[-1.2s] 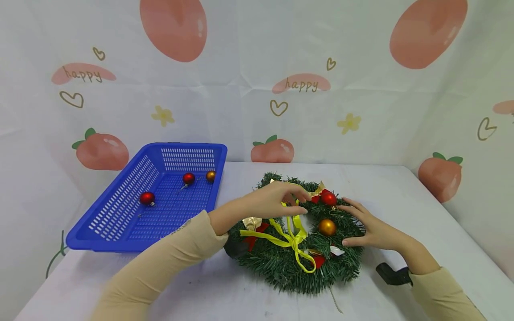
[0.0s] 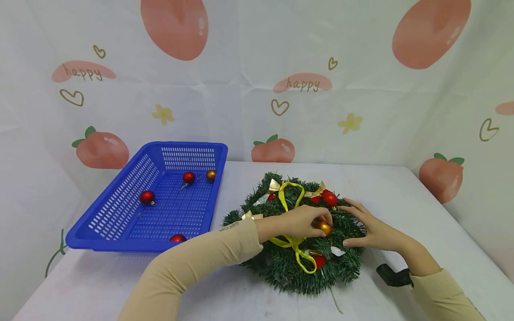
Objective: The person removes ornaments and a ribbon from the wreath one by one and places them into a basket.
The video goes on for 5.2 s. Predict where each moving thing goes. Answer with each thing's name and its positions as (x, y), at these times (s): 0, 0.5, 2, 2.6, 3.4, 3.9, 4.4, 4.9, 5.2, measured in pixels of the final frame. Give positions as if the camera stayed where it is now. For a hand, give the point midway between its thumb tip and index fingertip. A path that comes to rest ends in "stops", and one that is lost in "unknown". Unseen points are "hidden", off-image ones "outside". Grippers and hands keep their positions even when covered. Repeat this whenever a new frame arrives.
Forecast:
gold ball ornament: (323, 228) (322, 217) (278, 202) (264, 197) (228, 170) (207, 161) (199, 159) stops
left hand: (327, 232) (325, 220) (280, 204) (264, 198) (225, 170) (203, 158) (195, 156) stops

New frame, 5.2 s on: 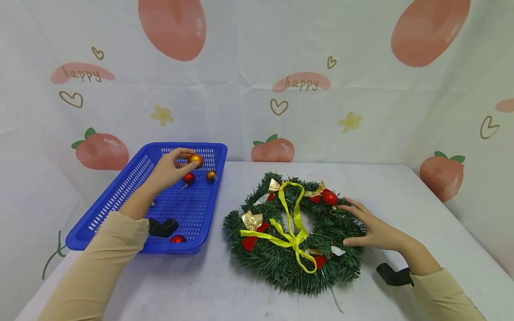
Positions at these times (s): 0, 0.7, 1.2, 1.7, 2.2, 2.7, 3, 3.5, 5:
gold ball ornament: (196, 161) (199, 170) (183, 209) stops
red ball ornament: (330, 198) (330, 198) (330, 198) (330, 198) (330, 198) (330, 198) (330, 198) (329, 199) (308, 200)
left hand: (192, 159) (193, 167) (196, 165) (251, 176) (301, 195) (324, 196) (332, 196) (334, 202) (312, 203)

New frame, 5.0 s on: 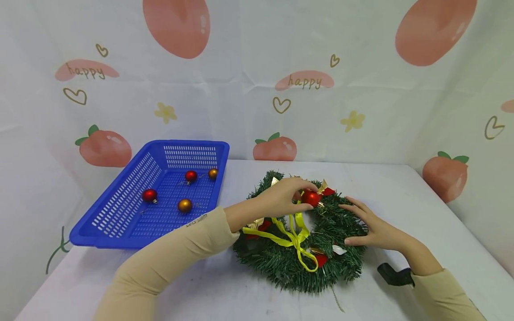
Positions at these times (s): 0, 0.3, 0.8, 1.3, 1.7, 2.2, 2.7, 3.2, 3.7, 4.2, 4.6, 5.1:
red ball ornament: (310, 199) (299, 196) (277, 186) (254, 179) (234, 171) (212, 166) (197, 163) (190, 166) (186, 170) (184, 173) (185, 178) (208, 191)
left hand: (314, 202) (302, 200) (279, 189) (254, 183) (232, 173) (209, 166) (194, 164) (187, 167) (183, 170) (181, 175) (181, 180) (180, 185)

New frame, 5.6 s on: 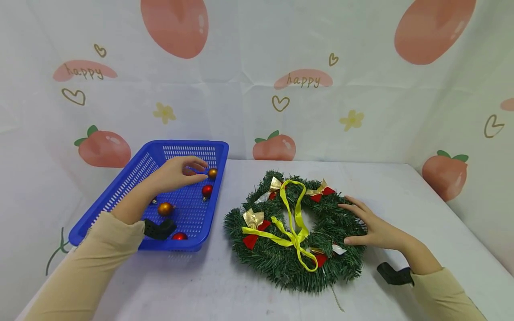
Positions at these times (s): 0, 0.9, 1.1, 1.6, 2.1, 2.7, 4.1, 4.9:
yellow ribbon bow: (295, 237) (295, 237) (295, 237) (298, 236) (300, 234) (301, 231) (295, 203) (278, 180)
left hand: (203, 175) (291, 231) (299, 239) (301, 242) (297, 244) (298, 239) (290, 190) (273, 164)

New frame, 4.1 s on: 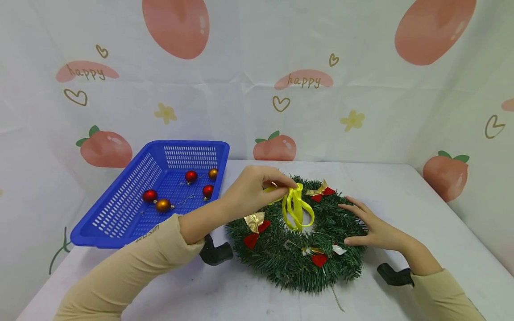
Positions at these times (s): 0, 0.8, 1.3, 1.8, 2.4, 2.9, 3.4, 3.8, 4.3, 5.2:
yellow ribbon bow: (296, 203) (278, 180) (264, 172) (248, 164) (225, 158) (202, 150) (188, 146) (181, 145) (183, 150) (185, 158)
left hand: (291, 190) (273, 164) (258, 154) (240, 146) (214, 140) (191, 131) (175, 124) (168, 123) (169, 129) (173, 140)

